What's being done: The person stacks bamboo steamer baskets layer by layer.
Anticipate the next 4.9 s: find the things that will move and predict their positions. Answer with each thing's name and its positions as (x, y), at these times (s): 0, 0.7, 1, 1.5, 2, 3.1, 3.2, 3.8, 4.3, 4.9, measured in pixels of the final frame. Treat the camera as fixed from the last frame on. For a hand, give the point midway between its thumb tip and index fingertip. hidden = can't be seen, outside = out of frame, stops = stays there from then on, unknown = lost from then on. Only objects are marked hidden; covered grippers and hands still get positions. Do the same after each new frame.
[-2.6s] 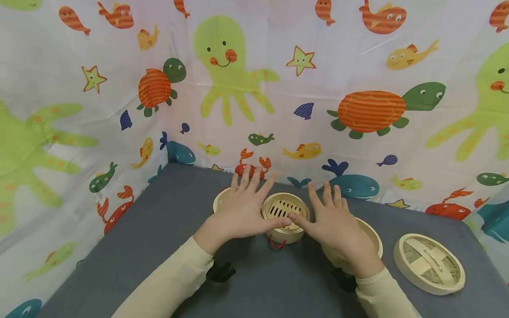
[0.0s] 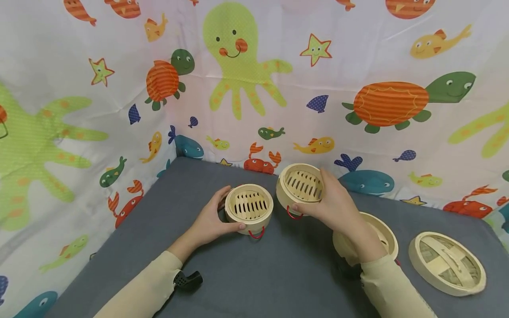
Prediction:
bamboo steamer basket with red handles: (301, 189) (267, 188) (257, 190) (250, 195) stops
bamboo steamer basket with red handles: (249, 208) (244, 210) (244, 217) (248, 226) stops
right hand: (303, 187) (269, 189) (260, 189) (253, 193) (251, 195) (254, 192) (254, 192) (256, 190) (273, 176) (303, 181)

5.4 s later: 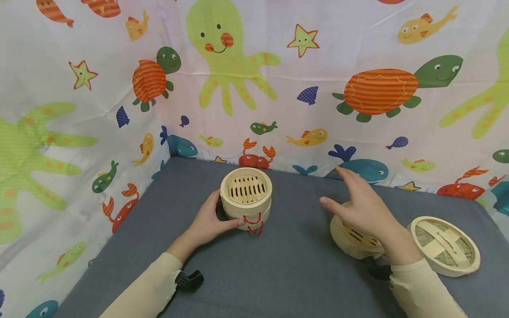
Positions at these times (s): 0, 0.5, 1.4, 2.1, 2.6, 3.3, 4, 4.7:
bamboo steamer basket with red handles: (354, 237) (354, 237) (363, 232) (363, 231) (361, 233) (358, 234) (343, 212) (302, 187)
right hand: (329, 181) (354, 194) (370, 221) (369, 222) (366, 224) (361, 222) (348, 200) (314, 176)

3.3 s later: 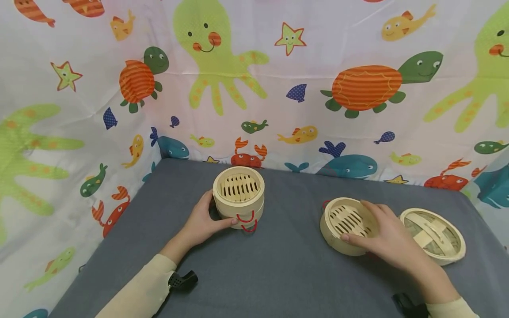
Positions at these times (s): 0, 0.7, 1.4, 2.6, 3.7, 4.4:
bamboo steamer basket with red handles: (348, 226) (332, 204) (295, 181) (248, 176) (236, 175) (234, 176)
right hand: (352, 216) (339, 195) (305, 173) (254, 166) (242, 165) (238, 166)

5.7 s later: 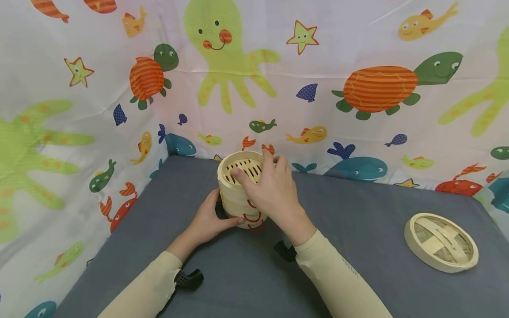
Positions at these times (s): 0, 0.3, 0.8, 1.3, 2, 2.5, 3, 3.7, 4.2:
right hand: (252, 159) (259, 157) (277, 161) (299, 165) (343, 177) (364, 190) (384, 202) (421, 226) (428, 232)

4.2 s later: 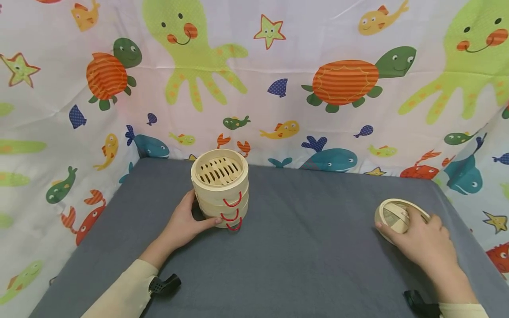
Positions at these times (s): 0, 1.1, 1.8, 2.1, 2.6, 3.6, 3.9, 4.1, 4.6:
woven bamboo steamer lid: (402, 219) (388, 207) (357, 190) (336, 182) (312, 174) (254, 150) (238, 151) (228, 153) (205, 159)
right hand: (395, 216) (384, 201) (351, 183) (331, 178) (311, 170) (259, 149) (244, 151) (234, 153) (212, 160)

